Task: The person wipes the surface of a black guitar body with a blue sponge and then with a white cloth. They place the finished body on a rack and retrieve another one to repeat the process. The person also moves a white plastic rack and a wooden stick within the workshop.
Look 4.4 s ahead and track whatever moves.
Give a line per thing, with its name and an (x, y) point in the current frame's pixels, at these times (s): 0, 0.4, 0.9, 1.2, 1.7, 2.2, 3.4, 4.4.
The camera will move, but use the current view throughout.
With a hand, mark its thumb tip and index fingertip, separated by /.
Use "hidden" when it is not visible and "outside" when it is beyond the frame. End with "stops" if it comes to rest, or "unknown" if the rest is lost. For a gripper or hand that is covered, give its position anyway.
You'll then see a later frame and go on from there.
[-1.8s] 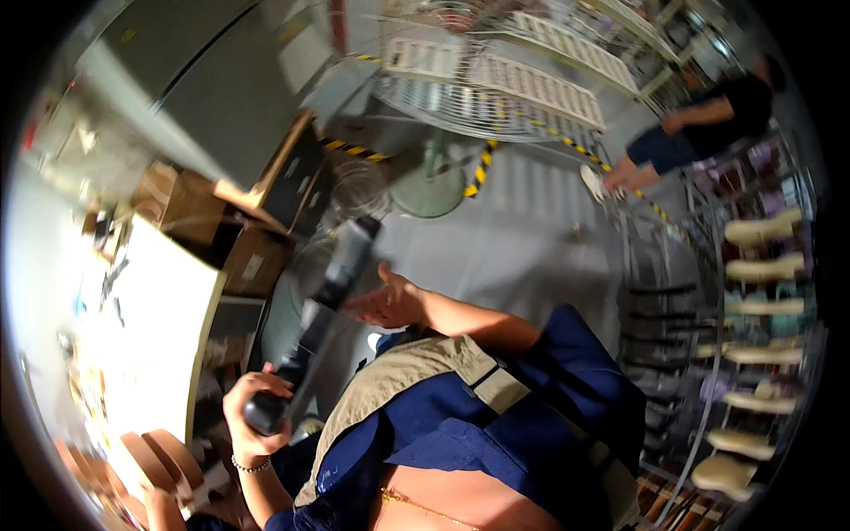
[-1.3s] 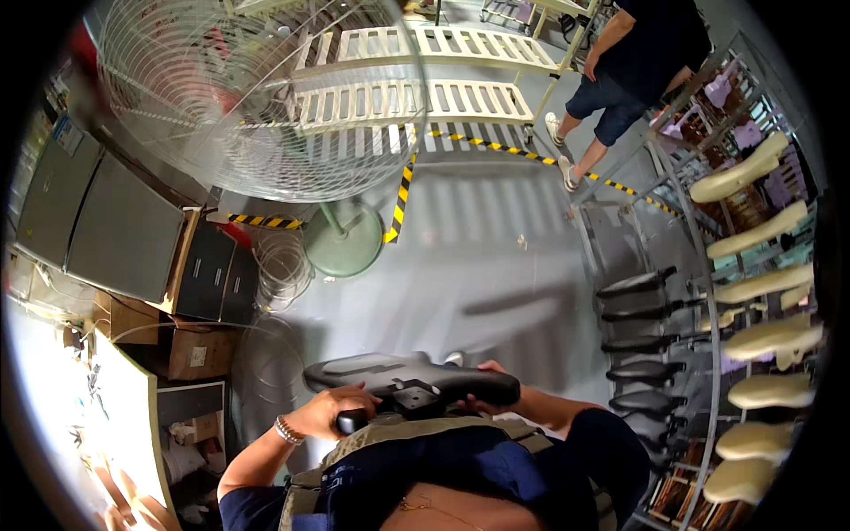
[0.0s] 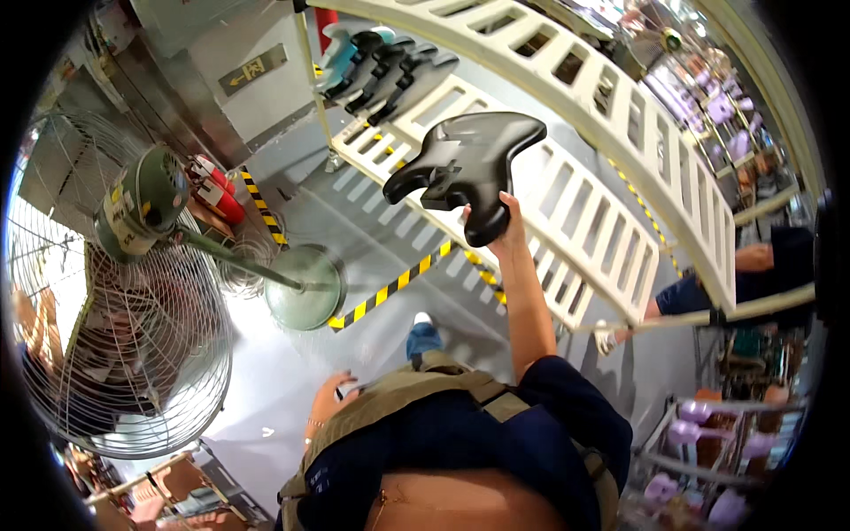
silver-black guitar body: (467, 162) (435, 110) (445, 106) stops
left hand: (354, 397)/(353, 385) (378, 420)/(372, 416) (372, 432)/(367, 428) (349, 427)/(347, 423) (327, 425)/(327, 417) (318, 483)/(322, 476) outside outside
right hand: (504, 191)/(481, 187) (454, 81)/(448, 92) (480, 100)/(467, 125) (441, 338)/(434, 335) (420, 435)/(422, 425) (415, 488)/(417, 484) (425, 522)/(407, 496) outside

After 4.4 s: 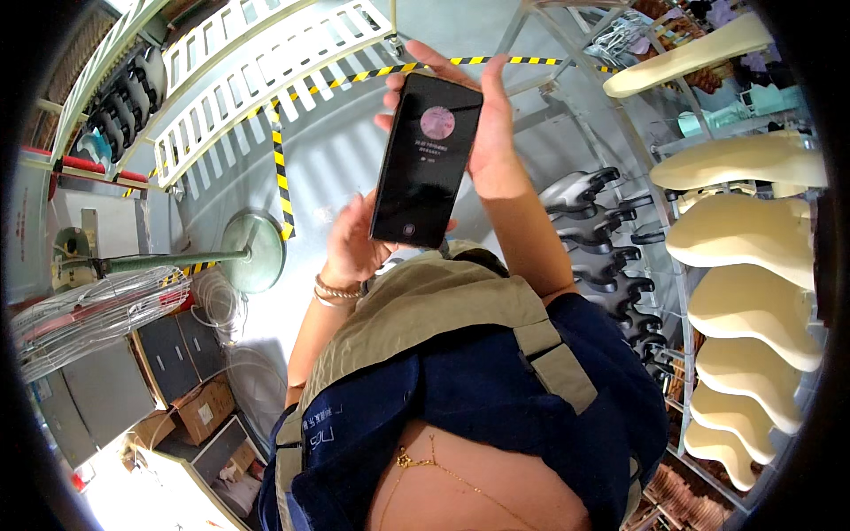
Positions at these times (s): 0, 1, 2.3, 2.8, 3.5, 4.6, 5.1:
silver-black guitar body: (578, 190) (578, 190) (571, 193) (542, 207) (363, 388) (240, 483) (218, 491)
left hand: (358, 189)/(418, 177) (350, 291)/(341, 299) (580, 230)/(582, 191) (572, 222)/(576, 202) (417, 440)/(387, 447) outside outside
right hand: (510, 57)/(405, 50) (569, 245)/(541, 237) (612, 189)/(612, 187) (614, 199)/(610, 206) (428, 293)/(435, 293) (168, 455)/(194, 461) (151, 453)/(172, 450)

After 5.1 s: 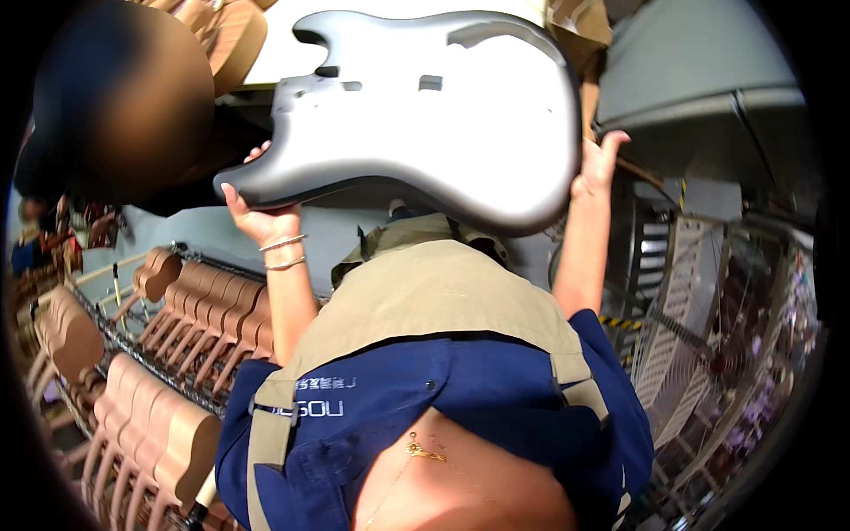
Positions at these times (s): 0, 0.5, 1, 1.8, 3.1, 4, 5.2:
silver-black guitar body: (432, 119) (415, 58) (406, 16) outside (422, 82) (472, 147) (505, 476)
left hand: (224, 189)/(250, 159) (235, 149)/(231, 106) (186, 57)/(199, 32) outside (272, 201)/(287, 182) (277, 143)/(318, 127) (489, 464)/(498, 466)
right hand: (629, 136)/(568, 121) (612, 107)/(555, 98) (538, 44)/(519, 32) outside (556, 88)/(541, 64) (619, 182)/(600, 166) (484, 475)/(483, 467)

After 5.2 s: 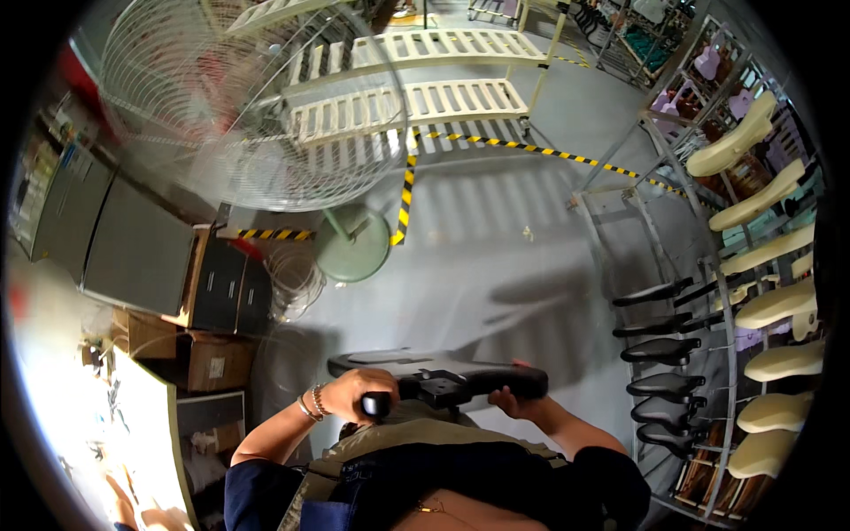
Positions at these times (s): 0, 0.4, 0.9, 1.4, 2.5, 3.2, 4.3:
silver-black guitar body: (436, 377) (526, 222) (506, 87) (421, 29) (372, 36) (372, 36) hidden
silver-black guitar body: (651, 295) (651, 295) (651, 295) (651, 295) (651, 295) (651, 295) (628, 297)
left hand: (378, 423)/(391, 405) (475, 277)/(479, 259) (485, 143)/(477, 145) (404, 77)/(398, 80) (397, 119)/(402, 130) (545, 173)/(539, 176) (673, 295)/(679, 284)
right hand: (514, 363)/(484, 378) (597, 234)/(562, 252) (555, 88)/(540, 104) (450, 28)/(441, 42) (424, 46)/(419, 59) (617, 233)/(611, 236) (688, 280)/(685, 285)

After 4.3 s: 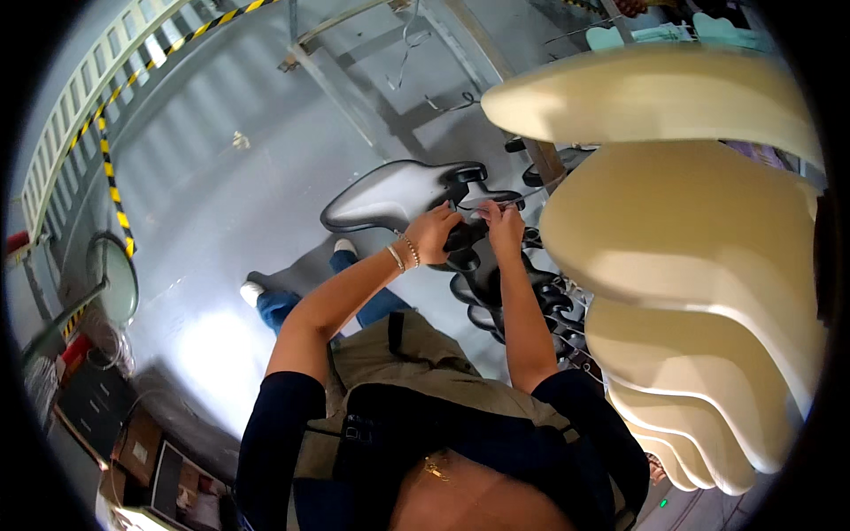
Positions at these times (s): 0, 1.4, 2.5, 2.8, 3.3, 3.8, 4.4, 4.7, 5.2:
silver-black guitar body: (401, 199) (208, 511) (179, 497) (174, 496) (175, 499) (175, 524) outside outside outside
left hand: (448, 246)/(461, 223) outside outside outside outside outside unknown
right hand: (489, 200)/(486, 204) (151, 438)/(168, 429) (131, 529)/(146, 525) (125, 525)/(139, 519) (108, 493)/(125, 492) (129, 513)/(136, 518) unknown

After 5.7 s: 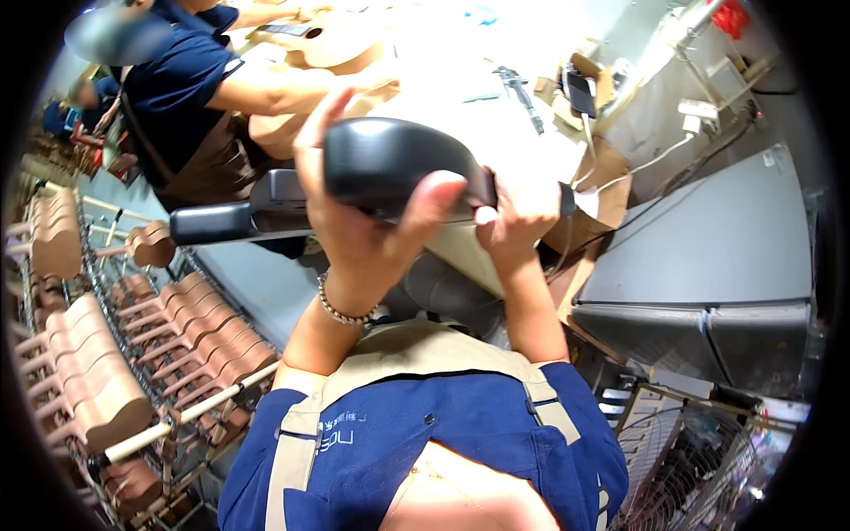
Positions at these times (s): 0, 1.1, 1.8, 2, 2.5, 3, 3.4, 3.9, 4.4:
silver-black guitar body: (385, 186) (377, 282) (455, 274) (469, 299) (441, 352) (464, 495) outside outside outside
left hand: (461, 183)/(338, 90) (228, 375)/(252, 306) (271, 278)/(292, 269) (272, 265)/(293, 257) (296, 265)/(320, 271) (341, 482)/(364, 476) outside outside outside
right hand: (471, 207)/(490, 161) (499, 245)/(483, 250) (591, 308)/(577, 280) (618, 333)/(580, 291) (536, 436)/(550, 409) (445, 455)/(436, 427) outside outside outside

